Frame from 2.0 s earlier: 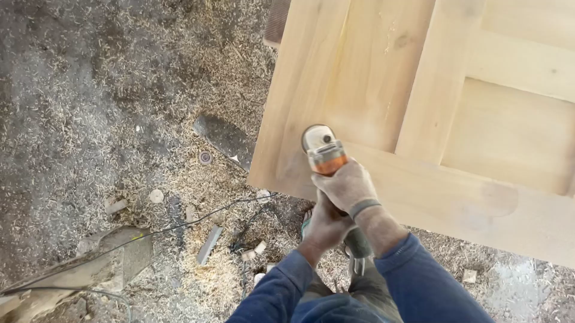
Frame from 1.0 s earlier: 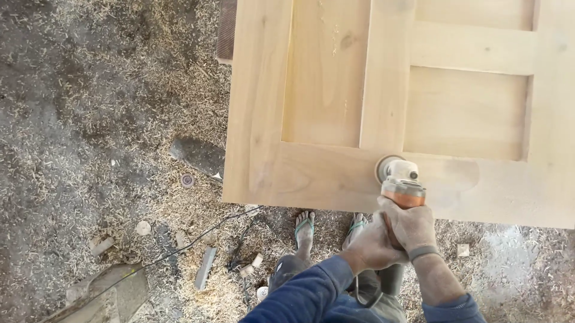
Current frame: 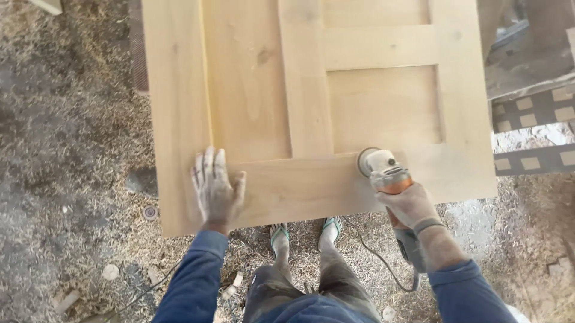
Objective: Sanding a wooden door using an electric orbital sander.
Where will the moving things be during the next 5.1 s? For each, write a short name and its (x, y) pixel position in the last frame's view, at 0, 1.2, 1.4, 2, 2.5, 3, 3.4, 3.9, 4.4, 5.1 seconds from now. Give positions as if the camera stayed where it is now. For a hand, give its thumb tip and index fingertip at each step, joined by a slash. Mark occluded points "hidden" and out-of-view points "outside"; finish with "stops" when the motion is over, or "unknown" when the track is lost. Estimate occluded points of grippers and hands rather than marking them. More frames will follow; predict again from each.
orange and grey electric sander: (397, 197) (439, 184) (413, 185) (338, 195) (431, 188) (465, 188) (453, 180) (392, 186) (446, 199) (450, 197)
left hand: (243, 173)/(219, 154) (244, 170)/(223, 151) (244, 171)/(224, 152) (241, 170)/(222, 151) (240, 168)/(221, 150) (240, 166)/(220, 148) stops
right hand: (379, 199)/(389, 197) (422, 178)/(431, 179) (397, 186)/(403, 186) (332, 204)/(342, 193) (413, 194)/(420, 194) (449, 184)/(461, 186) (436, 177)/(445, 178) (376, 189)/(381, 187) (427, 205)/(437, 205) (434, 192)/(443, 195)

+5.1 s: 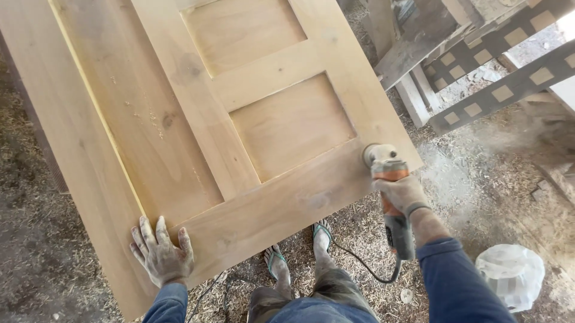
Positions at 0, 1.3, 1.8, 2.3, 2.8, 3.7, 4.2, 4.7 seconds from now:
orange and grey electric sander: (393, 187) (398, 180) (324, 211) (320, 226) (403, 196) (359, 209) (301, 241) (363, 215)
right hand: (377, 188)/(388, 186) (384, 177)/(395, 178) (312, 220)/(320, 213) (311, 237)/(320, 224) (385, 201)/(396, 200) (342, 213)/(350, 214) (296, 255)/(304, 241) (351, 225)/(362, 217)

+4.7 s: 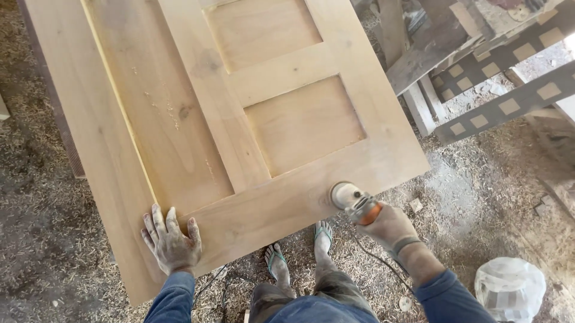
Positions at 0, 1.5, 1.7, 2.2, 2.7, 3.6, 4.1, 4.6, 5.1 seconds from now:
orange and grey electric sander: (370, 215) (316, 238) (284, 246) (368, 220) (410, 205) (266, 255) (348, 194) (413, 169) (337, 184)
left hand: (192, 219)/(171, 209) (189, 217)/(169, 206) (187, 218)/(170, 206) (190, 219)/(171, 208) (189, 218)/(171, 207) (177, 224)/(169, 203) (247, 211)/(221, 192) (272, 197)/(248, 176) (265, 198)/(246, 177)
right hand: (357, 225)/(369, 217) (304, 250)/(312, 234) (280, 263)/(293, 247) (351, 231)/(364, 221) (393, 209)/(409, 209) (266, 270)/(277, 250) (337, 209)/(346, 203) (397, 172)/(407, 171) (340, 198)/(348, 184)

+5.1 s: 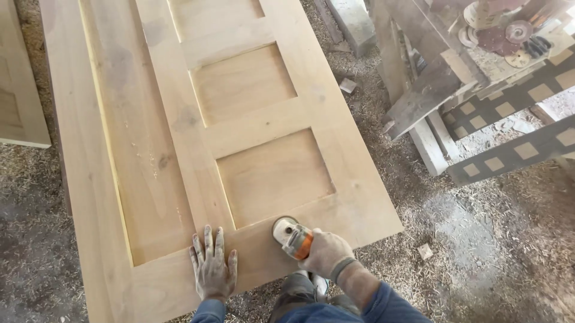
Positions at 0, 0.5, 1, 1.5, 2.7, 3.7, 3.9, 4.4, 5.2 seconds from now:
orange and grey electric sander: (304, 246) (386, 208) (362, 200) (345, 132) (317, 85) (359, 201) (362, 192) (343, 120) (363, 186)
left hand: (235, 251)/(218, 228) (238, 246)/(218, 226) (274, 224)/(248, 212) (276, 239)/(243, 242) (263, 268)/(243, 295) (263, 275)/(240, 296) (262, 273)/(240, 294) (264, 270)/(241, 292) (264, 268)/(242, 289)
right hand: (303, 262)/(316, 246) (376, 222)/(385, 214) (371, 202)/(367, 188) (343, 149)/(343, 138) (317, 100)/(321, 93) (369, 207)/(356, 196) (372, 199)/(360, 187) (351, 134)/(346, 122) (371, 196)/(361, 186)

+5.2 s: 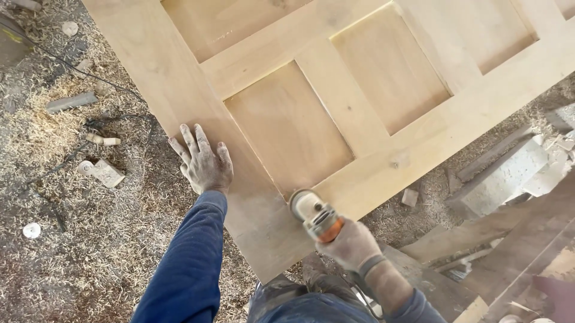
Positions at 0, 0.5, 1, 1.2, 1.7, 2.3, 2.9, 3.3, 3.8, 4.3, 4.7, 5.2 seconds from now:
orange and grey electric sander: (329, 232) (363, 222) (415, 194) (378, 197) (328, 231) (416, 193) (316, 240) (281, 274) (392, 214) (380, 224) (288, 284) (380, 253)
right hand: (321, 243)/(328, 230) (356, 238)/(364, 226) (398, 198)/(411, 196) (362, 205)/(372, 205) (323, 247)/(332, 234) (399, 204)/(412, 200) (303, 249)/(317, 240) (284, 292)/(296, 268) (376, 227)/(388, 220) (362, 229)/(377, 228) (283, 296)/(293, 265) (363, 263)/(380, 247)

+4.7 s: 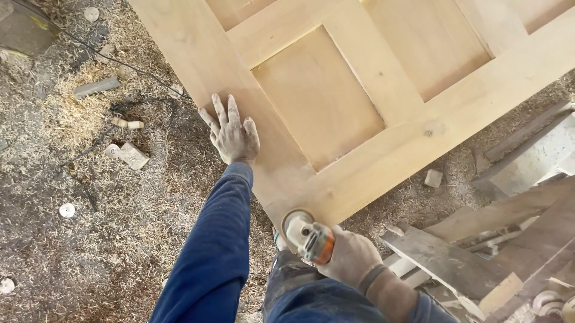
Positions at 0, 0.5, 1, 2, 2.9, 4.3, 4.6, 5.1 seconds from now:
orange and grey electric sander: (322, 247) (411, 221) (480, 182) (352, 245) (413, 211) (386, 191) (467, 146) (423, 157)
right hand: (317, 258)/(325, 230) (394, 231)/(412, 216) (458, 179)/(478, 182) (340, 252)/(353, 245) (401, 223)/(419, 214) (375, 201)/(391, 198) (446, 158)/(456, 156) (404, 153)/(415, 167)

